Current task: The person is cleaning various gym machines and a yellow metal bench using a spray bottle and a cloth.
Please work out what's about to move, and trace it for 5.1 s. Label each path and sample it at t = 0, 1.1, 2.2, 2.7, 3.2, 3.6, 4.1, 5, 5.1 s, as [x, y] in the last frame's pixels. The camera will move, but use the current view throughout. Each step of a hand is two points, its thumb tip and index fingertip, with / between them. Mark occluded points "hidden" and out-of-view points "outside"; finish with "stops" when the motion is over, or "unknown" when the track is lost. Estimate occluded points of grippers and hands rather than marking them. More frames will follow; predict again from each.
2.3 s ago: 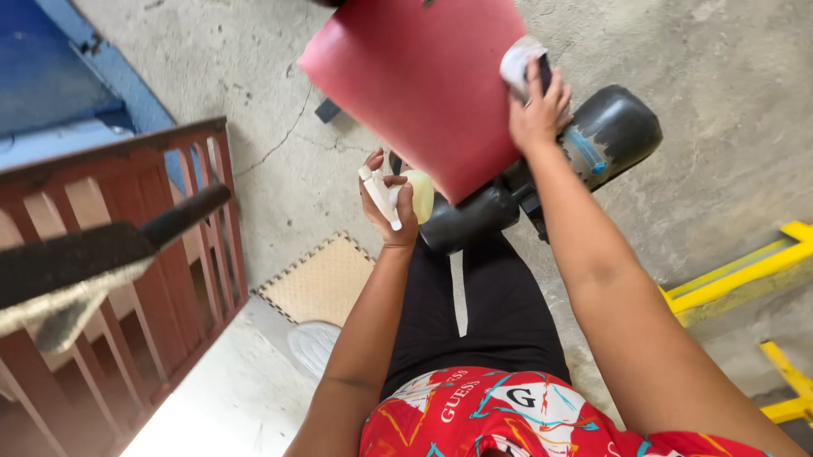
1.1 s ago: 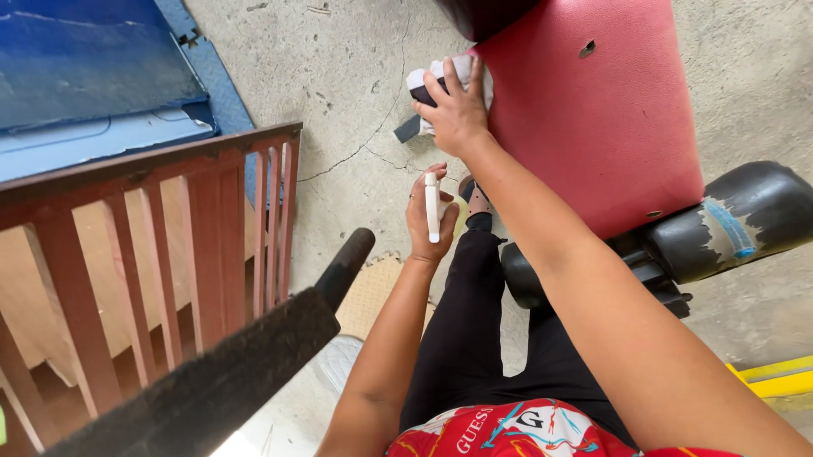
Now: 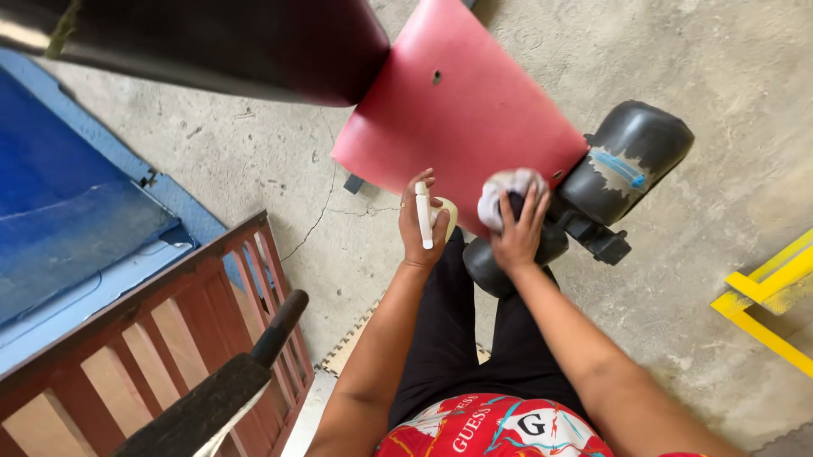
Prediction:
pale yellow spray bottle with white trigger: [433, 217] [643, 358] outside outside outside hidden hidden hidden hidden
round black and beige cleaning cloth: [511, 201] [762, 260] outside hidden hidden hidden hidden hidden hidden
left hand: [446, 207]/[428, 173] [653, 348]/[649, 303] outside outside outside unknown
right hand: [490, 220]/[500, 190] outside/[731, 207] outside unknown

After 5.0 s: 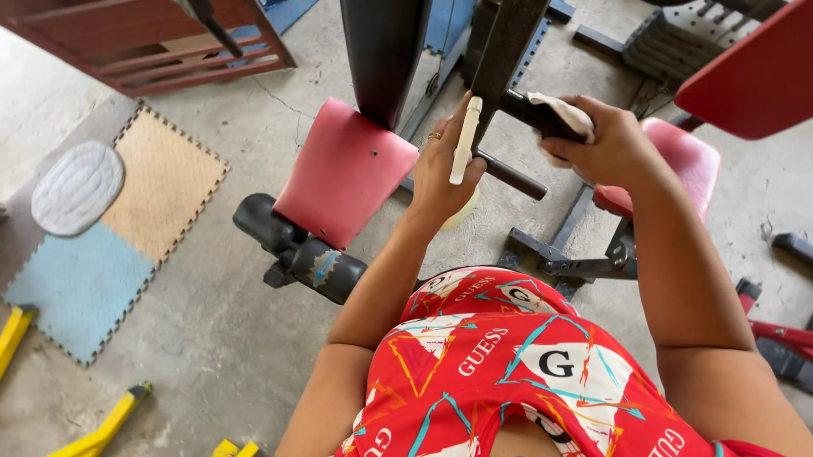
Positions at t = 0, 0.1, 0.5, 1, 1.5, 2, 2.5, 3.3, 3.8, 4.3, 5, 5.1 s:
pale yellow spray bottle with white trigger: [464, 159] [466, 157] [478, 165] [440, 138] [427, 61] [417, 39] [408, 45] [427, 66] [426, 71] [430, 94] [438, 131] [437, 129]
round black and beige cleaning cloth: [559, 123] [559, 126] [514, 104] [540, 27] outside outside outside outside outside outside [501, 10] [495, 44]
left hand: [475, 161]/[465, 91] [478, 161]/[466, 91] [492, 165]/[476, 107] [454, 137]/[440, 81] [440, 72]/[453, 6] [432, 55]/outside [421, 63]/[460, 3] [443, 74]/[457, 26] [446, 69]/[455, 9] [447, 97]/[458, 41] [456, 131]/[450, 77] [453, 131]/[448, 76]
right hand: [541, 144]/[552, 102] [545, 146]/[550, 106] [533, 122]/[523, 77] unknown

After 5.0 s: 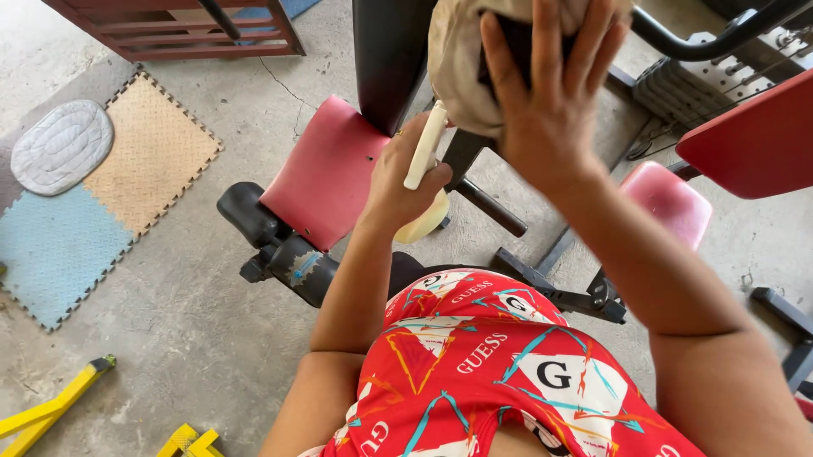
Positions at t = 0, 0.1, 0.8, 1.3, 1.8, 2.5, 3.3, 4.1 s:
pale yellow spray bottle with white trigger: [424, 169] [423, 165] [432, 162] [398, 133] [389, 121] [396, 125] [373, 87] [394, 142]
round black and beige cleaning cloth: [502, 57] [493, 89] [529, 158] [480, 168] [456, 149] [475, 152] [445, 137] [468, 193]
left hand: [442, 171]/[442, 116] [440, 170]/[441, 114] [441, 181]/[470, 141] [406, 150]/[440, 120] [397, 135]/[428, 96] [404, 140]/[436, 109] [384, 93]/[408, 57] [407, 148]/[427, 117]
right hand: [500, 93]/[475, 36] [496, 114]/[477, 71] [537, 171]/[550, 145] [438, 174]/[481, 153] [446, 160]/[458, 137] [447, 157]/[466, 138] [428, 136]/[447, 119] [453, 201]/[465, 187]

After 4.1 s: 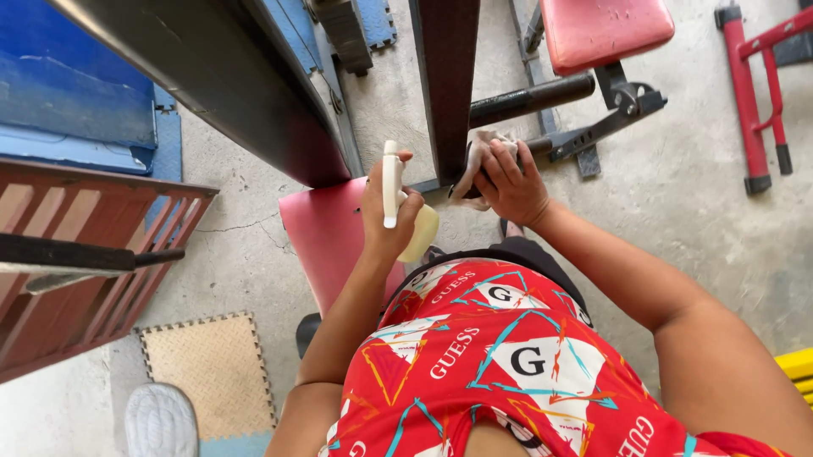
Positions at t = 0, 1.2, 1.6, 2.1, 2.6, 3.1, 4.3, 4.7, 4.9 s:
pale yellow spray bottle with white trigger: [401, 203] [507, 230] [484, 247] [434, 231] [400, 187] [403, 176] [383, 172] [378, 180] [368, 185]
round black and beige cleaning cloth: [483, 165] [520, 133] [481, 163] [427, 177] [449, 196] [501, 200] [437, 154] [418, 78] [376, 5]
left hand: [414, 195]/[403, 157] [516, 213]/[489, 192] [485, 234]/[458, 222] [444, 226]/[420, 201] [409, 182]/[390, 149] [415, 178]/[409, 141] [397, 174]/[392, 132] [398, 182]/[384, 128] [393, 188]/[379, 125]
right hand: [479, 183]/[475, 164] [518, 164]/[518, 151] [481, 188]/[480, 167] [438, 202]/[427, 188] [450, 185]/[443, 173] [499, 221]/[472, 188] [423, 158]/[411, 135] [409, 109]/[385, 71] [389, 50]/outside

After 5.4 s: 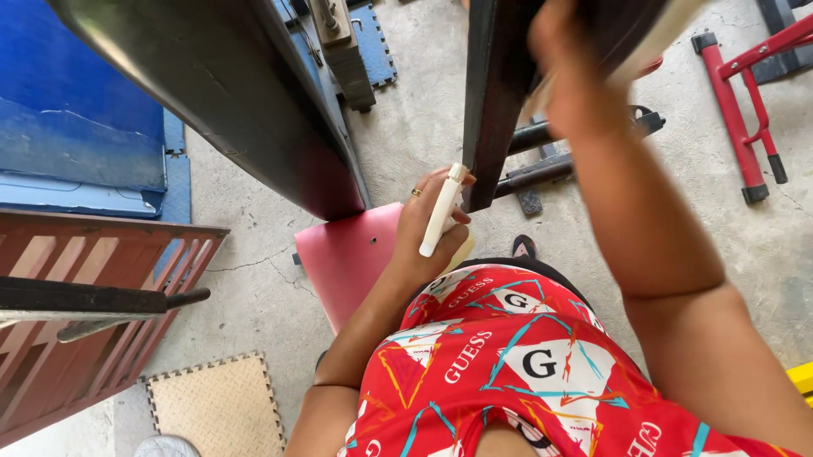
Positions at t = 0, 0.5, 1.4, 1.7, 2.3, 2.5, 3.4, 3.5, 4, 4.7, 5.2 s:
pale yellow spray bottle with white trigger: [445, 220] [460, 227] [550, 229] [619, 210] [775, 197] outside outside outside outside outside outside
round black and beige cleaning cloth: [619, 38] [536, 97] [646, 105] [703, 131] outside outside outside outside outside outside outside
left hand: [460, 228]/[468, 177] [473, 231]/[480, 189] [567, 238]/[579, 185] [630, 225]/[632, 179] [776, 216]/[787, 173] outside outside outside outside outside outside
right hand: [486, 118]/[525, 65] [478, 150]/[508, 48] [632, 111]/[607, 92] [745, 117]/[659, 97] outside outside outside outside outside outside outside

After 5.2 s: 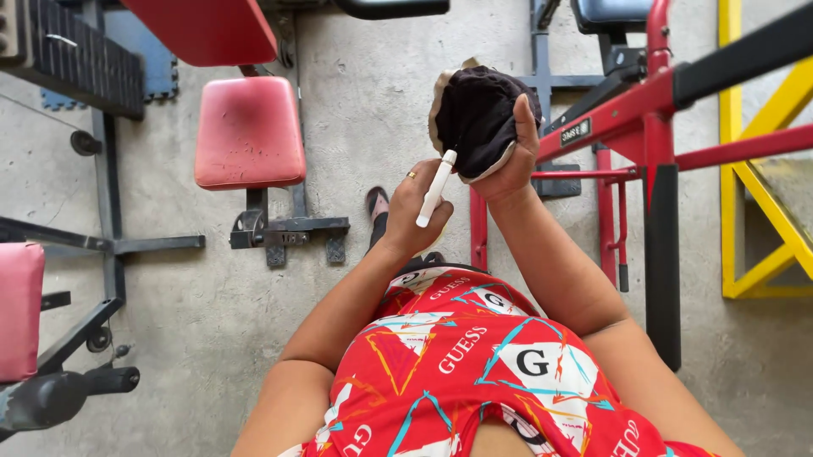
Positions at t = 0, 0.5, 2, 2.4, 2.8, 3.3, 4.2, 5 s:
pale yellow spray bottle with white trigger: [436, 192] [363, 84] [342, 20] [324, 33] [307, 28] [273, 11] outside outside
round black and beige cleaning cloth: [481, 121] [428, 0] outside outside outside outside outside outside
left hand: [444, 203]/[448, 164] [372, 84]/[373, 46] [352, 32]/outside [337, 38]/[325, 0] [322, 29]/outside outside outside outside
right hand: [526, 94]/[470, 69] [410, 16]/[409, 3] outside/[433, 2] [347, 3]/outside outside outside outside outside

